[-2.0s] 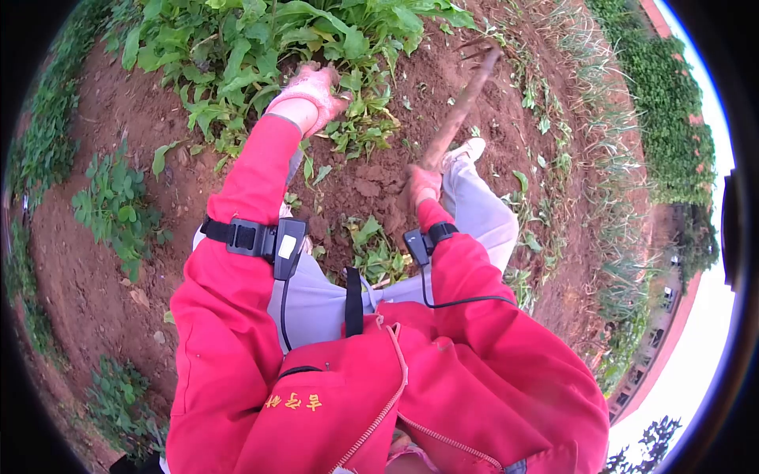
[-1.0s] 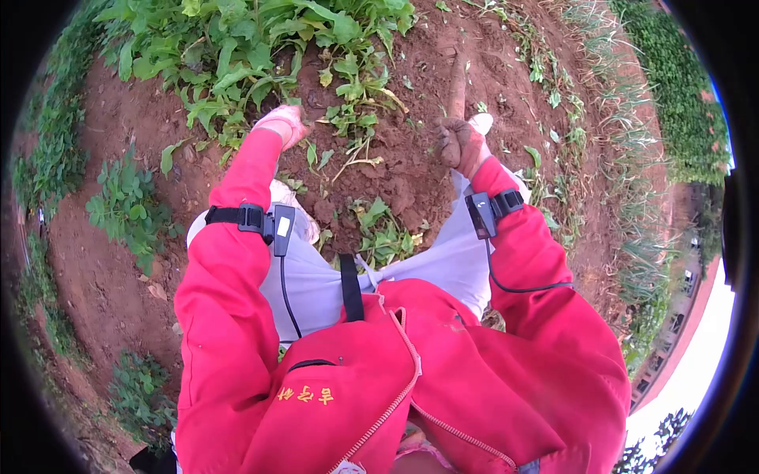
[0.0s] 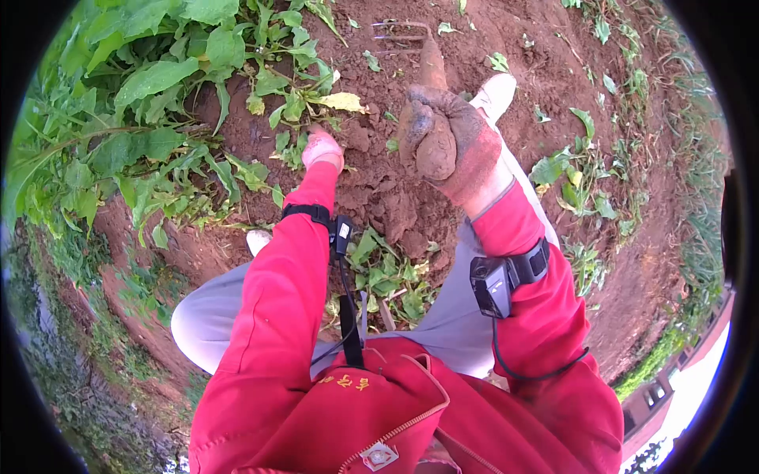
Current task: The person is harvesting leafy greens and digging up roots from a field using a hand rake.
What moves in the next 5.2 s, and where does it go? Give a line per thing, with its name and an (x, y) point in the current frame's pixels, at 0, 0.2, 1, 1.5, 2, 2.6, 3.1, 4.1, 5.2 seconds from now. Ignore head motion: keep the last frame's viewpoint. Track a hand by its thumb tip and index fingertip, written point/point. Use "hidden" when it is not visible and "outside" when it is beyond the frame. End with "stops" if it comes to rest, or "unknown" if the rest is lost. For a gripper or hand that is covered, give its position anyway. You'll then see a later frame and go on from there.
hand rake with wooden handle: (433, 71) (428, 72) (410, 82) (395, 79) (375, 76) (374, 84) (372, 78) (398, 75) (396, 74)
bunch of dug-up roots with stems: (318, 134) (316, 145) (297, 214) (289, 199) (299, 193) (290, 225) (306, 211) (313, 150) (342, 226)
left hand: (335, 150)/(315, 131) (326, 161)/(318, 152) (296, 234)/(298, 225) (311, 213)/(299, 202) (314, 195)/(294, 194) (307, 235)/(291, 222) (317, 210)/(307, 212) (324, 156)/(320, 151) (339, 236)/(334, 223)
right hand: (425, 91)/(425, 98) (414, 88)/(411, 96) (390, 82)/(389, 87) (383, 86)/(384, 91) (373, 90)/(371, 96) (373, 89)/(371, 96) (371, 93)/(369, 100) (391, 95)/(391, 103) (381, 96)/(379, 102)

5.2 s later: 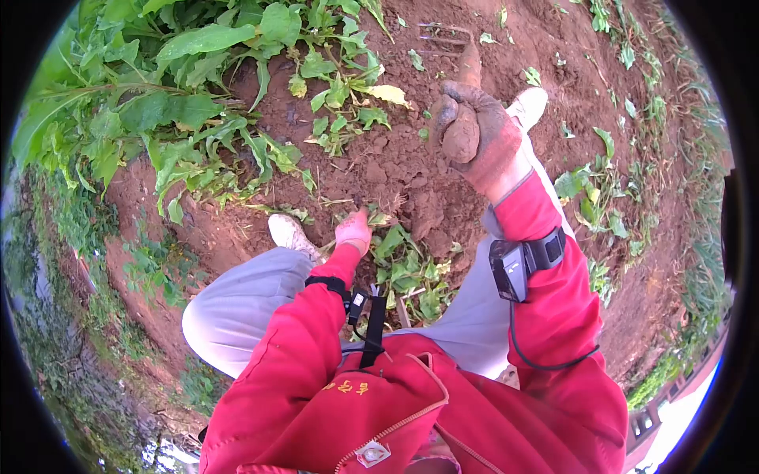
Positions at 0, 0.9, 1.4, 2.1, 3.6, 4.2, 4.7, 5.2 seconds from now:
hand rake with wooden handle: (470, 69) (461, 66) (464, 69) (463, 70) (464, 71) (462, 68) (438, 165) (400, 262)
bunch of dug-up roots with stems: (371, 217) (360, 167) (350, 173) (360, 208) (306, 166) (324, 158) (133, 245) (175, 344)
left hand: (368, 227)/(363, 214) (357, 175)/(362, 162) (345, 181)/(346, 172) (361, 222)/(358, 208) (313, 190)/(314, 184) (328, 175)/(332, 166) (157, 255)/(170, 262) (195, 358)/(192, 347)
right hand: (454, 85)/(450, 91) (449, 85)/(446, 91) (449, 84)/(448, 90) (447, 82)/(445, 90) (443, 80)/(440, 87) (444, 79)/(441, 86) (428, 168)/(429, 178) (407, 271)/(406, 262)

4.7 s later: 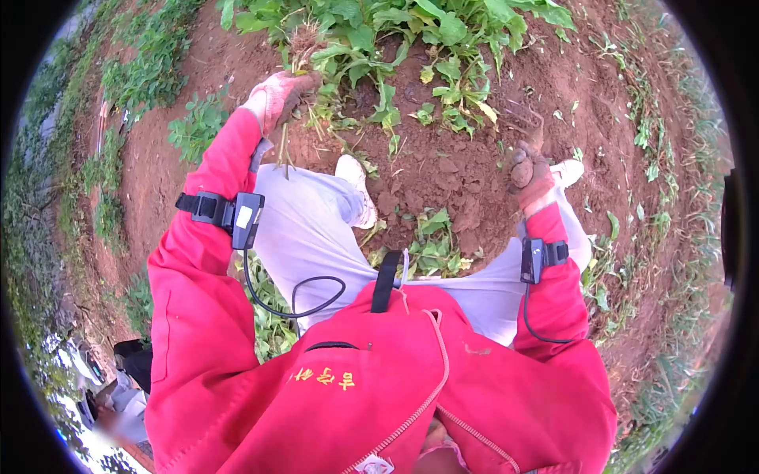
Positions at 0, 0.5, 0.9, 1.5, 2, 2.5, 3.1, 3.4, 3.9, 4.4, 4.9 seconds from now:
hand rake with wooden handle: (533, 145) (481, 201) (482, 196) (515, 180) (500, 154) (495, 207) (446, 174) (466, 157) (463, 191) (625, 124) (442, 176)
bunch of dug-up roots with stems: (299, 62) (183, 212) (250, 250) hidden hidden hidden hidden hidden hidden hidden hidden
left hand: (315, 82)/(311, 98) (193, 237)/(197, 226) (253, 264)/(256, 251) (316, 56)/(313, 43) (373, 96)/(364, 79) (375, 107)/(367, 86) (376, 101)/(369, 81) (363, 103)/(354, 85) (379, 103)/(371, 84) (377, 101)/(372, 81) (367, 100)/(359, 80)
right hand: (526, 145)/(525, 149) (484, 208)/(482, 205) (479, 199)/(474, 194) (501, 187)/(498, 188) (451, 185)/(456, 189) (482, 249)/(482, 253) (428, 197)/(431, 200) (453, 176)/(457, 181) (452, 235)/(456, 241) (550, 140)/(542, 150) (424, 213)/(430, 217)

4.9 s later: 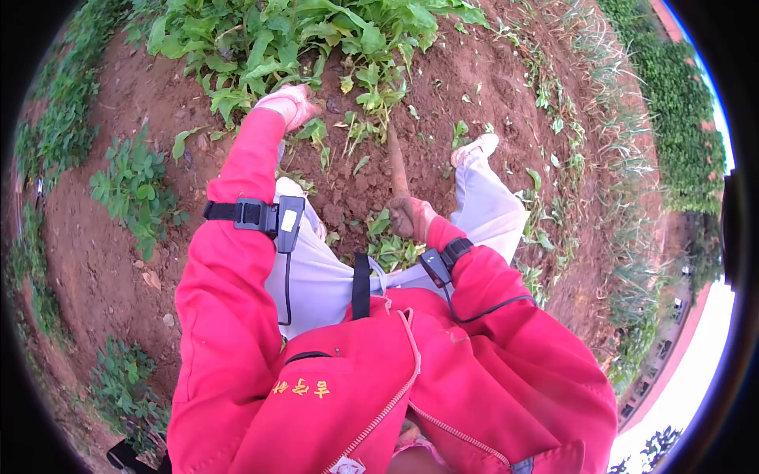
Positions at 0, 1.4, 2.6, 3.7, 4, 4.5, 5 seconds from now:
hand rake with wooden handle: (397, 169) (393, 147) (399, 76) (383, 136) (407, 162) (479, 99) (476, 94)
left hand: (323, 109)/(308, 93) (319, 100)/(302, 88) (321, 101)/(305, 87) (325, 105)/(307, 93) (330, 105)/(313, 91) (333, 149)/(322, 140) (334, 164)/(329, 160)
right hand: (389, 207)/(395, 209) (432, 232)/(440, 222) (428, 171)/(434, 162) (416, 205)/(410, 199) (443, 229)/(445, 231) (475, 114)/(476, 119) (476, 101)/(472, 104)

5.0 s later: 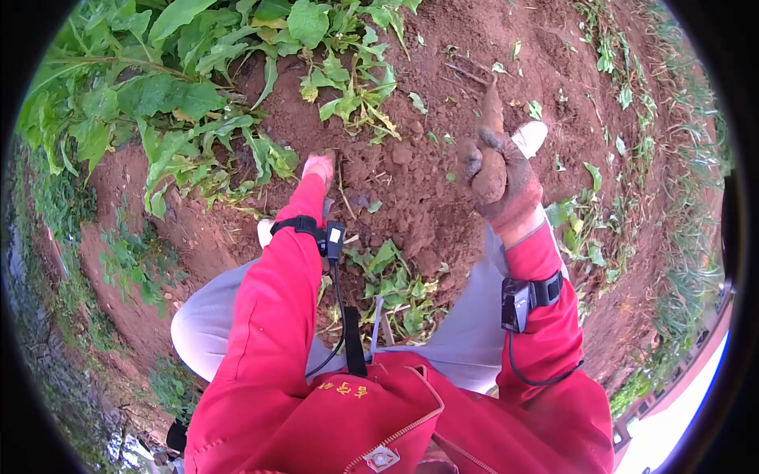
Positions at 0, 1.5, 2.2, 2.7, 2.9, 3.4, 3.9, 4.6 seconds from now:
small handful of roots with pale green stalks: hidden (339, 133) (336, 165) (334, 134) (338, 143) (341, 134) stops
left hand: (334, 172)/(328, 167) (348, 139)/(350, 132) (335, 174)/(338, 167) (347, 133)/(345, 130) (345, 144)/(341, 146) (360, 133)/(365, 117) (357, 131)/(362, 121) (358, 130)/(360, 113)

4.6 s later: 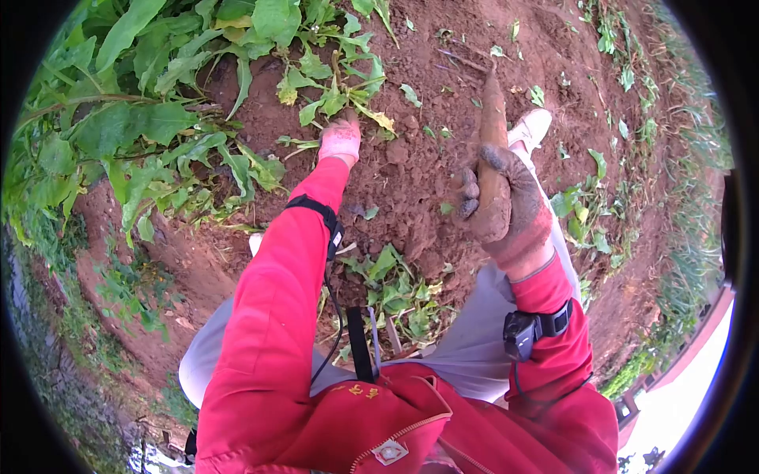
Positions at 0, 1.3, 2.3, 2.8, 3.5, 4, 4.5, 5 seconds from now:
hand rake with wooden handle: (493, 121) (514, 126) (528, 127) (527, 130) (521, 127) (514, 122) (514, 123) (519, 126)
small handful of roots with pale green stalks: (325, 137) (367, 114) (362, 121) (365, 155) (359, 111) (357, 115) (364, 109) (387, 133)
left hand: (347, 130)/(347, 111) (387, 123)/(386, 112) (368, 125)/(367, 121) (388, 159)/(389, 154) (373, 109)/(371, 106) (369, 115)/(367, 109) (377, 119)/(373, 115) (379, 144)/(370, 140)
right hand: (497, 151)/(481, 159) (508, 154)/(490, 162) (526, 162)/(509, 169) (521, 159)/(504, 171) (522, 160)/(504, 170) (515, 160)/(498, 168) (521, 161)/(501, 168) (521, 162)/(504, 168)

